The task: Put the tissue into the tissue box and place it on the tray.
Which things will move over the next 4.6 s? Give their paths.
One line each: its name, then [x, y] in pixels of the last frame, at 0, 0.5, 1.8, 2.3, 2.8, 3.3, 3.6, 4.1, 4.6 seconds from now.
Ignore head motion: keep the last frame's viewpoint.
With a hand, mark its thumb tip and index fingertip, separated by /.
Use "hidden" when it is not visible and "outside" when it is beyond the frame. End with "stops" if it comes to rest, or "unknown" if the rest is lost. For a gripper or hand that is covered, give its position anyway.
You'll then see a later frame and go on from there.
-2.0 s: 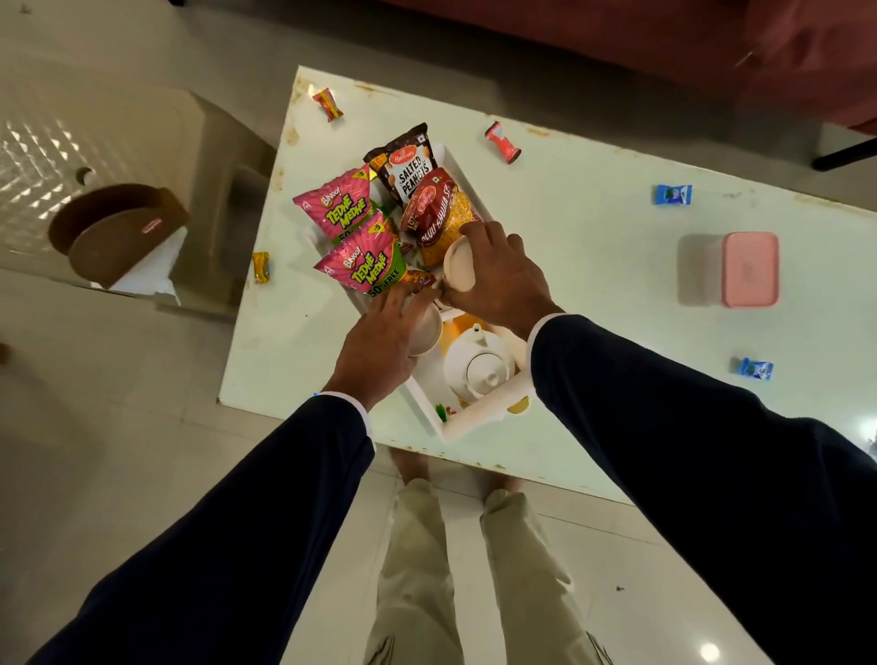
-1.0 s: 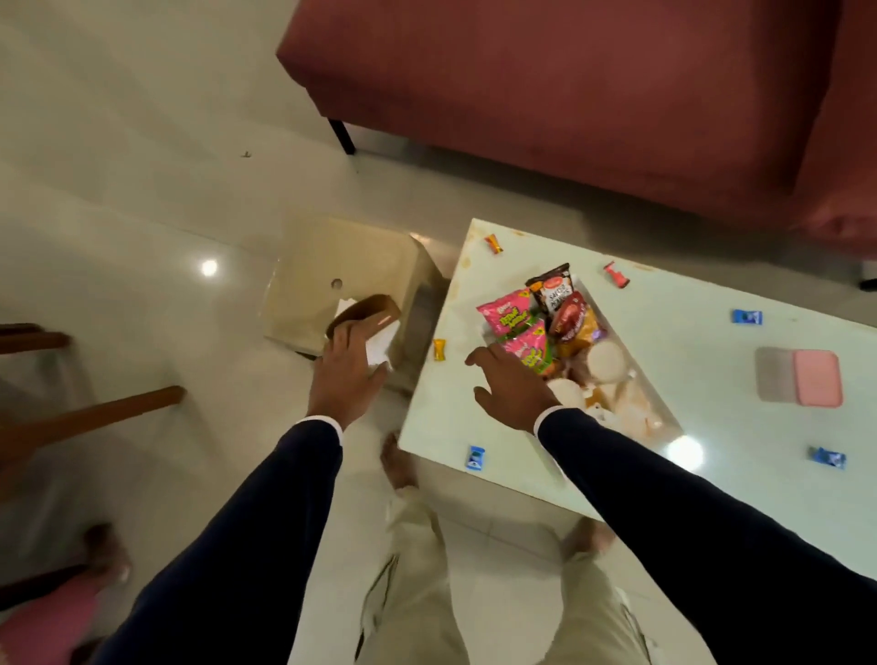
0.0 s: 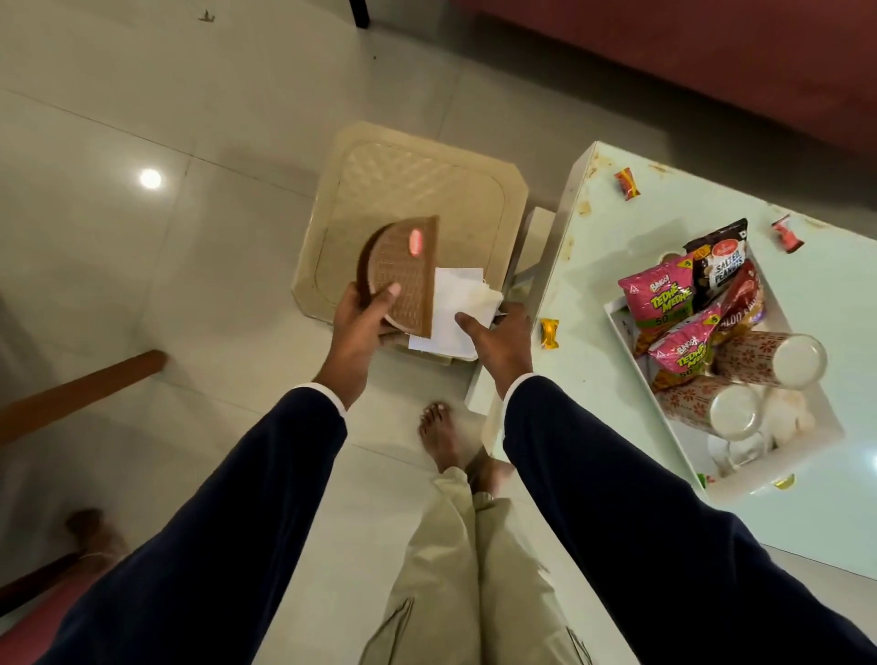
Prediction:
brown tissue holder: [401, 274] [356, 301] outside outside outside outside outside outside [760, 451]
white tissues: [456, 313] [464, 315] outside hidden hidden hidden hidden outside [791, 459]
left hand: [396, 289]/[391, 279] [347, 320]/[349, 308] outside outside outside unknown
right hand: [455, 314]/[495, 306] [467, 320]/[509, 307] outside unknown

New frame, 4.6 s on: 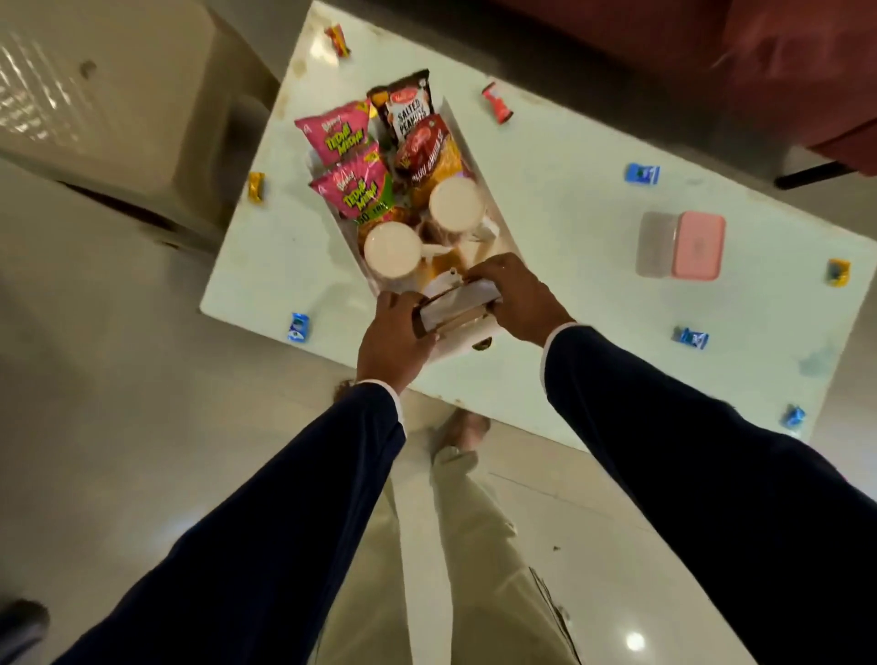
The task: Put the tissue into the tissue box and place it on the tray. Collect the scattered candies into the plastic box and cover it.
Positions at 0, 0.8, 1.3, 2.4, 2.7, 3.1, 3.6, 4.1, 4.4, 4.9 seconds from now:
floral mug: [392, 248] [392, 248] [392, 248] [400, 271] [452, 298] [477, 301] stops
floral mug: [456, 207] [456, 207] [456, 207] [457, 211] [485, 220] [490, 223] stops
brown tissue holder: [456, 308] [453, 296] [453, 296] [470, 300] [521, 298] [538, 285] stops
white tissues: [458, 302] [457, 290] [457, 290] [476, 302] [530, 298] [546, 282] stops
white serving tray: [423, 233] [423, 233] [423, 233] [433, 236] [463, 254] [470, 260] stops
left hand: [439, 337]/[426, 305] [349, 282]/[362, 262] [333, 136]/[344, 108] [381, 116]/[367, 124] [372, 161]/[368, 174] [372, 202]/[373, 213] [381, 193]/[380, 200] [381, 198]/[361, 180] [452, 185]/[465, 146] [678, 276]/[678, 250]
right hand: [495, 307]/[468, 277] [507, 323]/[509, 280] [471, 329]/[508, 335] [498, 310]/[516, 336] [557, 296]/[577, 314] [571, 282]/[586, 285] [574, 291]/[586, 290] [576, 294]/[595, 290] [623, 319]/[640, 302] [712, 295]/[742, 273]

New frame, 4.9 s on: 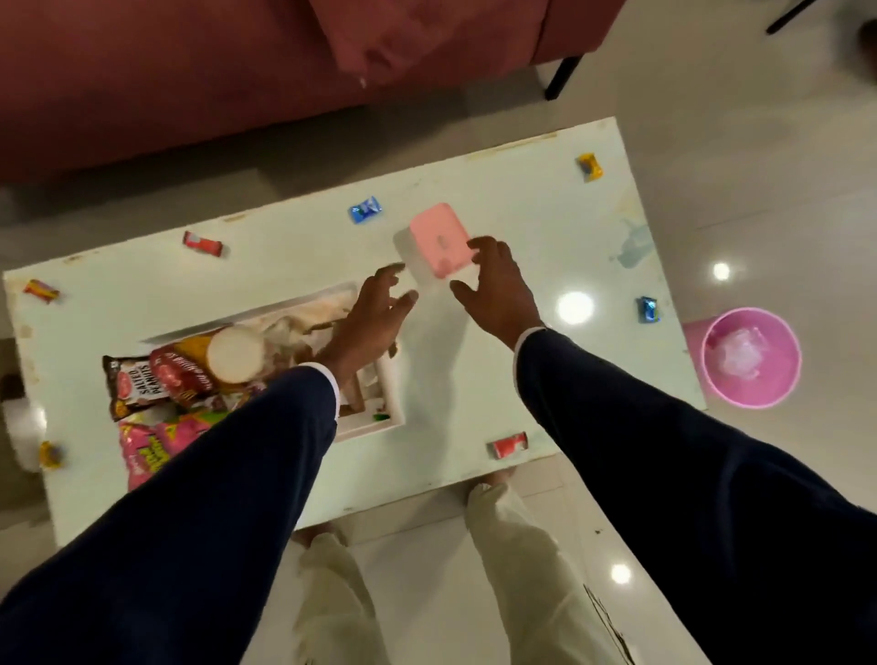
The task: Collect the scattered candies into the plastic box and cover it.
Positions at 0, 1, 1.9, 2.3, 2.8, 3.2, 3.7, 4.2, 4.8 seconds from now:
clear plastic box: [436, 247] [459, 378] [506, 372] [513, 355] [495, 369] [487, 367] stops
pink lid: [443, 239] [470, 352] [592, 330] [571, 326] stops
left hand: [412, 294]/[406, 268] [452, 336]/[449, 326] [525, 369]/[485, 334] [537, 383]/[496, 328] [497, 403]/[479, 342] [474, 402]/[454, 347] [335, 479]/[323, 418] [114, 620]/[97, 571] [70, 560]/[69, 532]
right hand: [457, 285]/[472, 248] [486, 386]/[470, 361] [613, 340]/[602, 339] [593, 349]/[612, 338] [532, 361]/[526, 355] [532, 370]/[538, 345] [379, 447]/[367, 381] [181, 524]/[158, 479] [122, 578]/[125, 539]

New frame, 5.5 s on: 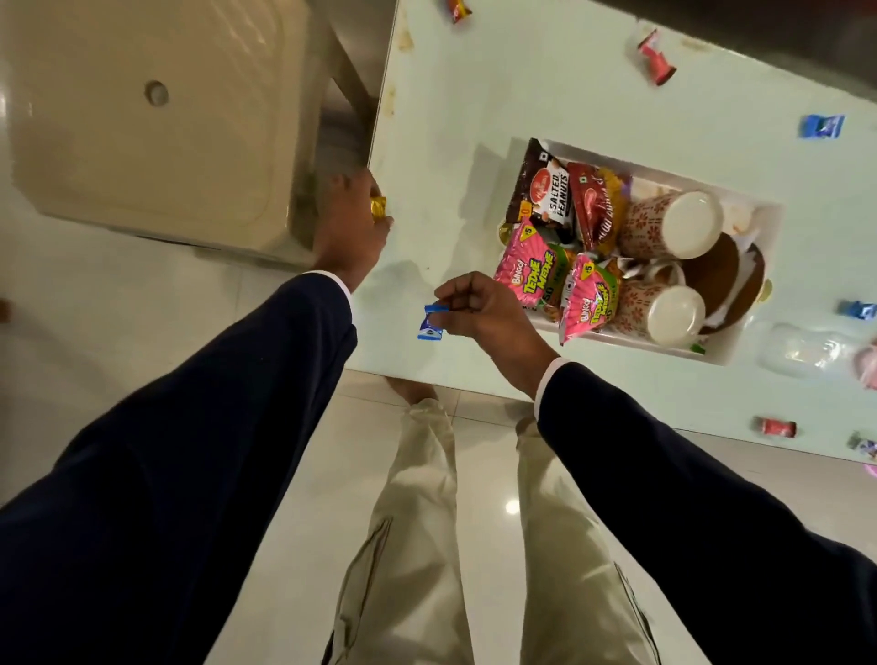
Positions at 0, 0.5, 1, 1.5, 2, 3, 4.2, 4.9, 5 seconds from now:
blue wrapped candy: [432, 322] [555, 283] [871, 335] [837, 370] hidden hidden hidden [819, 356] [819, 356]
yellow wrapped candy: [378, 208] [478, 223] [826, 299] [801, 351] stops
orange wrapped candy: [458, 10] [458, 10] [458, 10] [458, 10] [458, 10] [458, 10] [651, 123] [856, 346] [841, 355]
red wrapped candy: [656, 58] [656, 58] [656, 58] [656, 58] [656, 58] [656, 58] [687, 100] [865, 377] [854, 367]
left hand: [389, 217]/[373, 194] [508, 224]/[503, 221] [848, 299]/outside [837, 359]/[849, 352] [823, 320]/[846, 313] [419, 101]/[426, 52] [668, 129]/[685, 111] [872, 350]/outside [861, 359]/[870, 354]
right hand: [433, 326]/[439, 299] [562, 275]/[564, 252] outside [860, 374]/[861, 366] outside [554, 80]/[539, 75] [710, 99]/[699, 105] outside outside

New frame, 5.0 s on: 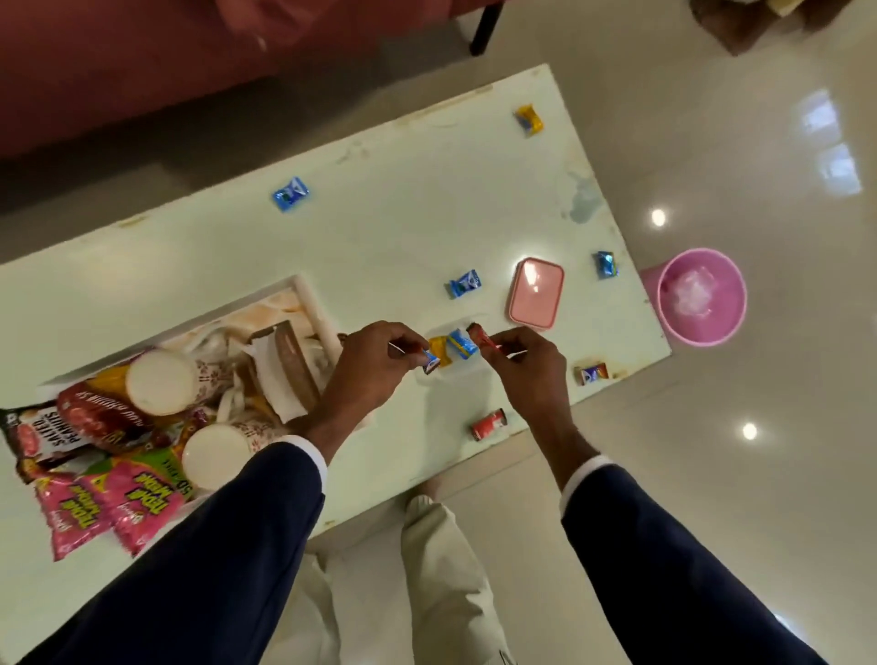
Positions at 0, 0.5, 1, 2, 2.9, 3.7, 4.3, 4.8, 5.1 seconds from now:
orange wrapped candy: [423, 358] [452, 343] [456, 350] [456, 350] hidden hidden hidden hidden hidden
red wrapped candy: [488, 424] [488, 424] [488, 424] [530, 342] [462, 343] stops
blue wrapped candy: [463, 284] [463, 284] [463, 284] [467, 289] [437, 349] [437, 349] [437, 349] hidden hidden
blue wrapped candy: [289, 193] [289, 193] [289, 193] [289, 193] [289, 193] [303, 207] [377, 255] [457, 347] [450, 343]
brown and blue wrapped candy: [592, 373] [592, 373] [592, 373] [592, 373] [592, 373] [592, 373] [592, 373] [588, 372] [556, 359]
left hand: [423, 360]/[427, 350] [451, 347]/[454, 336] [436, 382]/[447, 370] [470, 288]/[463, 275] [412, 322]/[413, 321] [306, 216]/[296, 194] [383, 268]/[380, 242] [463, 352]/[459, 349] [464, 348]/[458, 345]
right hand: [483, 337]/[491, 341] [506, 377]/[506, 365] [515, 441]/[497, 412] [527, 352]/[530, 345] [480, 332]/[479, 335] [436, 287]/[436, 294] [539, 349]/[537, 350] [595, 378]/[591, 365] [542, 361]/[555, 360]

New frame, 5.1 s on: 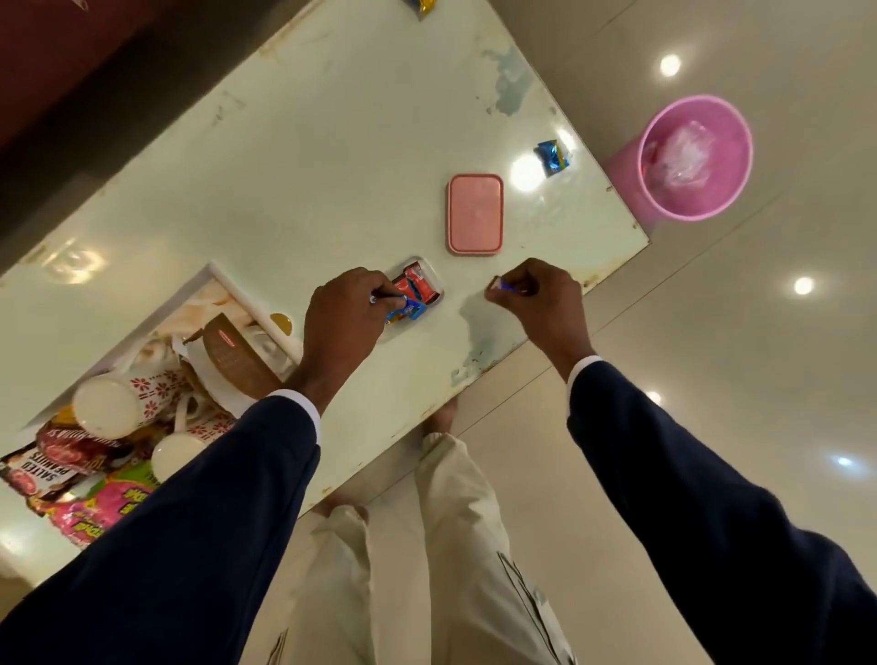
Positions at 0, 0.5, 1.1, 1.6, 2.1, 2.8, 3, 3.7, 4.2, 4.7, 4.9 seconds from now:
pink lid: [476, 214] [476, 214] [476, 214] [476, 214] [476, 214] [476, 214] [476, 214] [476, 214] [470, 206] [391, 240] [379, 296]
brown and blue wrapped candy: [504, 287] [406, 289] hidden hidden hidden hidden hidden hidden hidden hidden hidden
teal wrapped candy: [552, 158] [552, 158] [552, 158] [556, 173] [612, 146] [511, 208] [450, 261] hidden hidden hidden hidden
yellow wrapped candy: [422, 5] [422, 5] [422, 5] [422, 5] [422, 4] [393, 224] [368, 313] hidden hidden hidden hidden
left hand: [399, 300]/[393, 298] [370, 287]/[361, 268] [363, 285]/[369, 270] [441, 156]/[446, 147] [422, 36]/outside [405, 225]/[411, 201] [376, 304]/[377, 297] [367, 302]/[356, 298] [360, 329]/[349, 306] [373, 317]/[327, 260] [346, 308]/[342, 308]
right hand: [488, 293]/[503, 288] [448, 280]/[444, 269] [547, 229]/[543, 218] [557, 181]/[558, 171] [618, 148]/[600, 138] [515, 200]/[504, 190] [451, 262]/[447, 240] [465, 248]/[458, 246] [437, 243]/[500, 189] [420, 249]/[404, 239] [391, 277]/[399, 268]

